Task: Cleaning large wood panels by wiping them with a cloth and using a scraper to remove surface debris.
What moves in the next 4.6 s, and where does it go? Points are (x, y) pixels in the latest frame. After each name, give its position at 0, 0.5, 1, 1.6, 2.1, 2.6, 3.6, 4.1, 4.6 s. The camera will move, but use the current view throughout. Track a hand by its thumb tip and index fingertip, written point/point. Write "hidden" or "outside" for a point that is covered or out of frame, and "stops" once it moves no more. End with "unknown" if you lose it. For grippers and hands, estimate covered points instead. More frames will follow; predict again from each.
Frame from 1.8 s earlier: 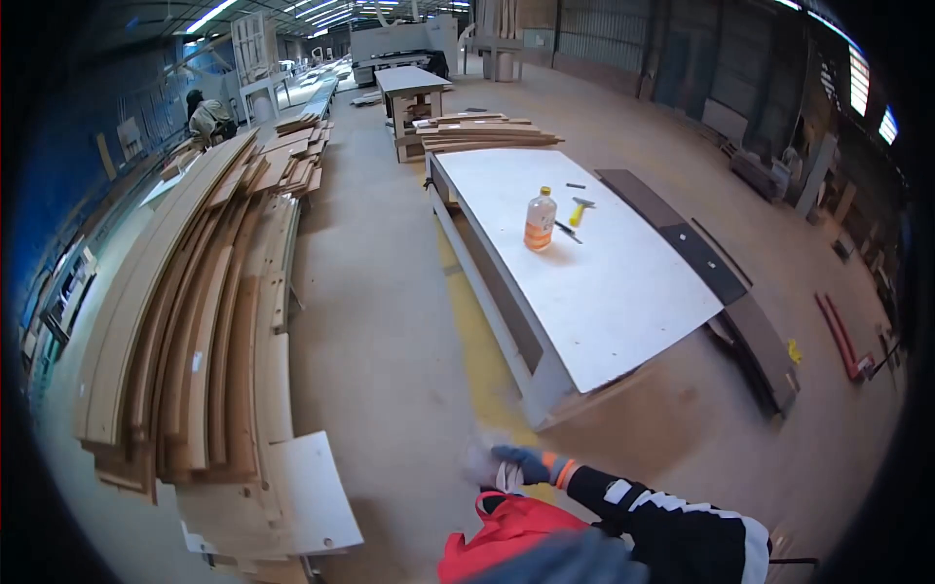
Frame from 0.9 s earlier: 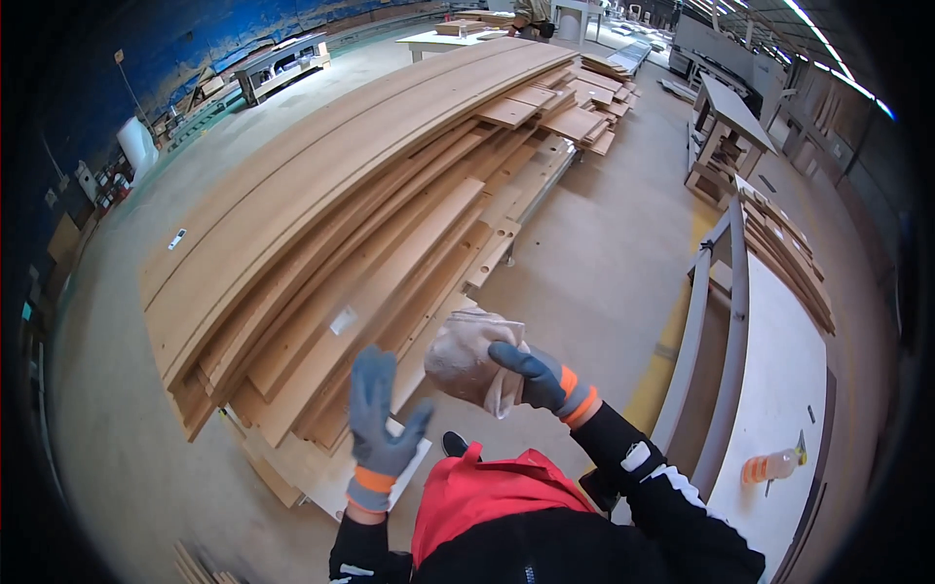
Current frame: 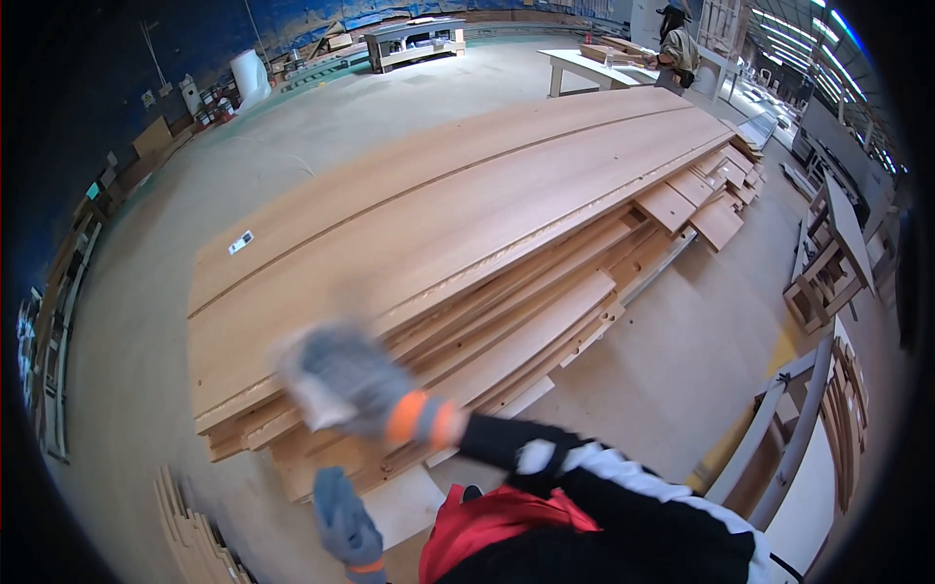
beige wiping cloth: (314, 380) (590, 196) (464, 291) (374, 236) (209, 341) (183, 388) (279, 412) (359, 171) (185, 392)
large grooved wood panel: (446, 204) (446, 204) (446, 204) (446, 204) (446, 204) (446, 204) (391, 250) (337, 278) (306, 271)
left hand: (358, 502)/(351, 482) (396, 407)/(382, 374) (371, 379)/(344, 350) (262, 528)/(255, 521) (257, 539)/(256, 532) (246, 559)/(239, 554) (213, 443)/(212, 434) (236, 461)/(218, 455) (227, 504)/(222, 493)
right hand: (330, 409)/(312, 351) (596, 216)/(593, 184) (486, 313)/(470, 264) (372, 208)/(377, 220) (231, 372)/(213, 343) (194, 414)/(180, 396) (324, 430)/(277, 403) (353, 180)/(362, 167) (145, 365)/(156, 389)

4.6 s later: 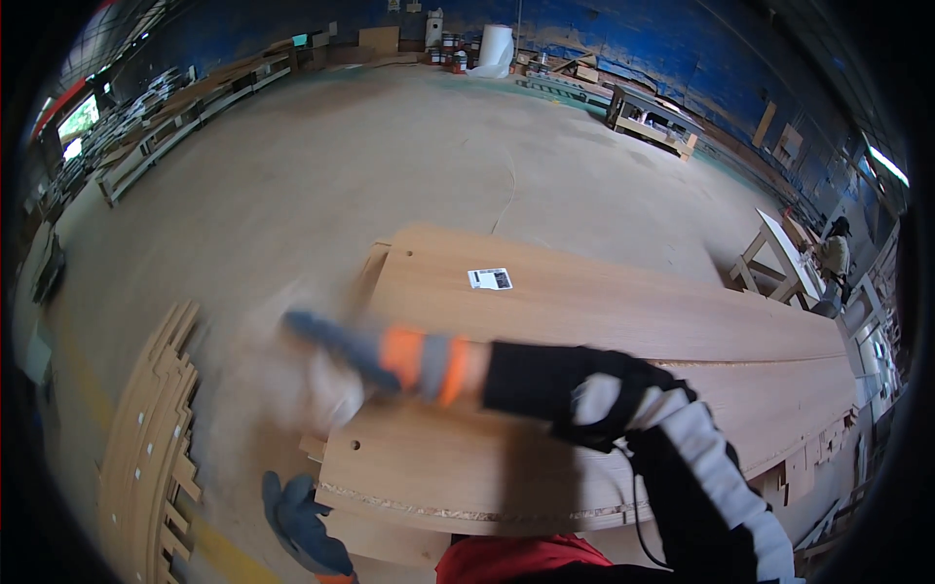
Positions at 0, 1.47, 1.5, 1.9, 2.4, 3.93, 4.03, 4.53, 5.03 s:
beige wiping cloth: (333, 383) (631, 282) (572, 286) (563, 400) (778, 417) (846, 385) (849, 381) (848, 382) (850, 401)
large grooved wood panel: (599, 387) (632, 399) (624, 395) (793, 385) stops
left hand: (289, 506)/(279, 476) (335, 459)/(323, 425) (329, 460)/(316, 426) (314, 516)/(288, 483) (673, 485)/(675, 450) unknown
right hand: (297, 317)/(285, 341) (628, 315)/(629, 307) (565, 316)/(564, 303) (568, 449)/(570, 390) (768, 427)/(775, 413) (844, 388)/(847, 380) (847, 383)/(850, 377) (852, 382)/(851, 382) (850, 400)/(848, 402)

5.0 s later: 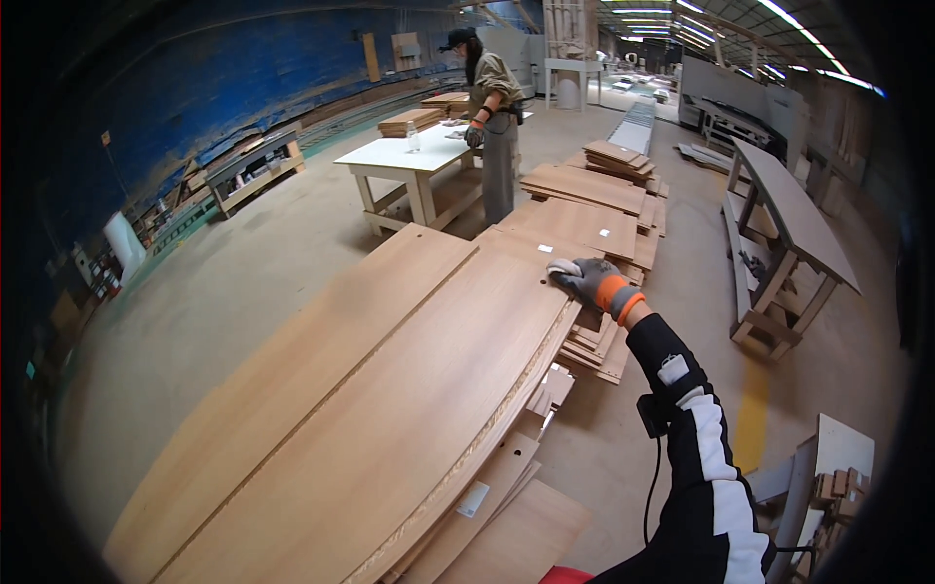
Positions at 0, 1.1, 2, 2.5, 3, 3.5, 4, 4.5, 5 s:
beige wiping cloth: (562, 272) (169, 519) (531, 259) (474, 391) (594, 284) outside hidden outside outside
large grooved wood panel: (343, 423) (343, 423) (343, 423) (343, 423) (343, 423) (343, 423) (343, 423) (222, 539) outside
right hand: (555, 275)/(561, 274) (177, 532)/(164, 505) (531, 265)/(543, 265) (505, 401)/(481, 366) (608, 293)/(598, 309) outside unknown

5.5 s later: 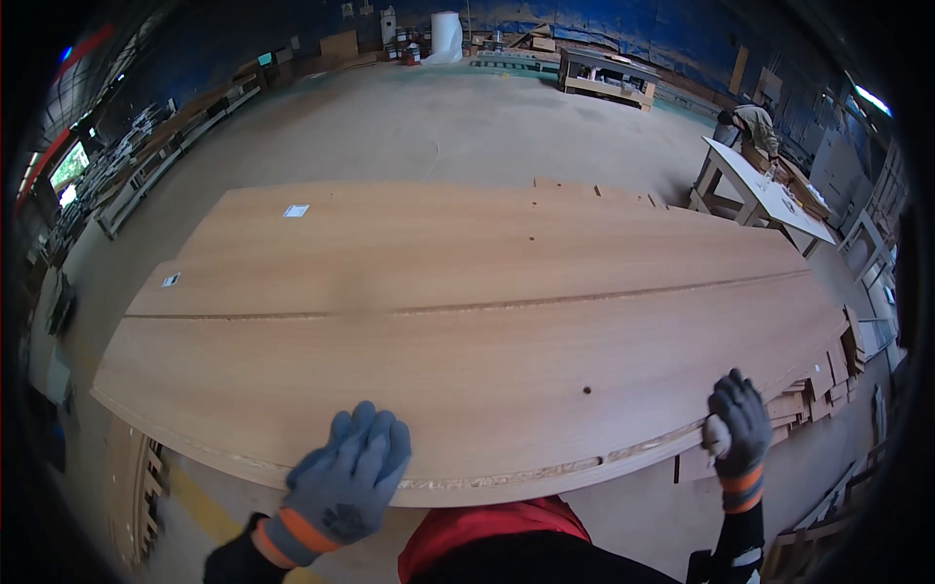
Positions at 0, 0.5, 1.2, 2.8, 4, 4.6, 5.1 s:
beige wiping cloth: (716, 435) (802, 114) (658, 21) (567, 103) (528, 135) (341, 185) (611, 128)
large grooved wood panel: (504, 365) (481, 136) (448, 117) (427, 213) (364, 97) stops
left hand: (368, 481)/(392, 446) (253, 86)/(279, 61) outside (332, 88)/(318, 107) (261, 196)/(273, 181) (258, 158)/(267, 145) (285, 184)/(298, 163)
right hand: (712, 416)/(720, 399) (789, 112)/(779, 82) outside (540, 88)/(556, 88) (479, 129)/(494, 103) (322, 147)/(346, 120) (572, 119)/(593, 111)

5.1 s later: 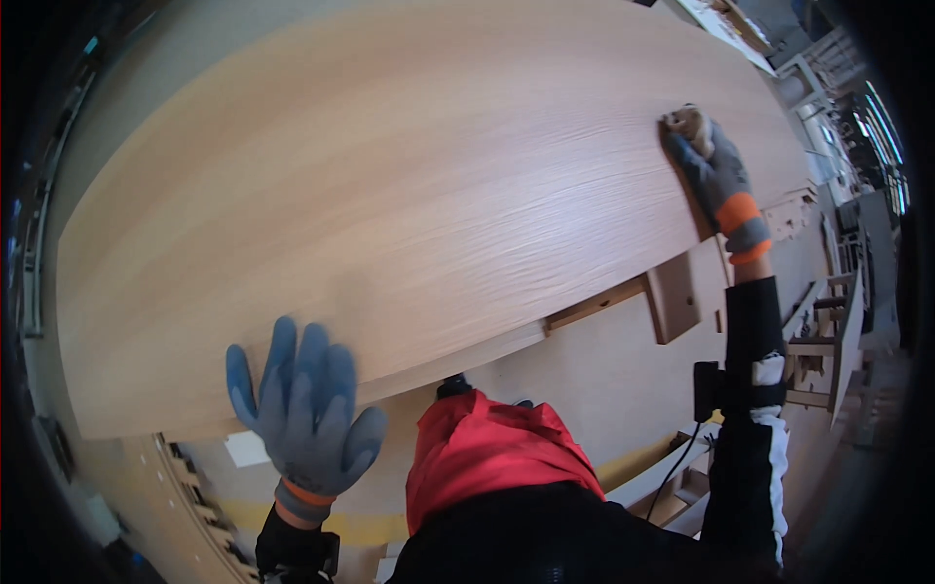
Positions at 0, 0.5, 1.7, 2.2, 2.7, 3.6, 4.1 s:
beige wiping cloth: (690, 131) (675, 129) hidden (693, 174) stops
yellow-handled scraper: hidden hidden outside outside outside (815, 287) (793, 170)
left hand: (363, 406)/(332, 350) (479, 389)/(458, 331) (781, 397)/(781, 382) (649, 193)/(624, 156) (744, 247)/(746, 219) (736, 183)/(735, 142) (728, 189)/(736, 155)
right hand: (671, 138)/(681, 116) (661, 139)/(745, 70) outside outside outside (828, 283)/(815, 277) (801, 168)/(788, 171)

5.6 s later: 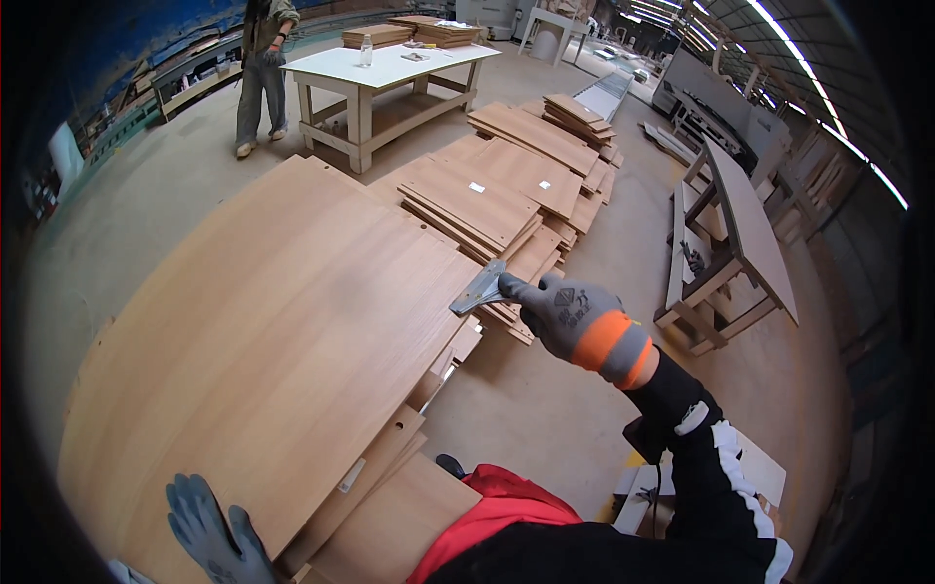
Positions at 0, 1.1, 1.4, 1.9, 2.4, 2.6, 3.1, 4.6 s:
yellow-handled scraper: (504, 288) (389, 203) (350, 184) (321, 171) (322, 158) (316, 157) (256, 191) (158, 284)
left hand: (234, 510)/(196, 481) (235, 514)/(197, 484) (241, 517)/(205, 494) (272, 449)/(227, 434) (276, 451)/(229, 438) (277, 449)/(230, 432) (289, 450)/(237, 434) (281, 459)/(230, 447)
right hand: (524, 316)/(512, 288) (415, 210)/(403, 207) (376, 185)/(353, 180) (346, 168)/(329, 165) (343, 147)/(324, 149) (337, 144)/(317, 150) (277, 171)/(258, 183) (185, 254)/(151, 286)

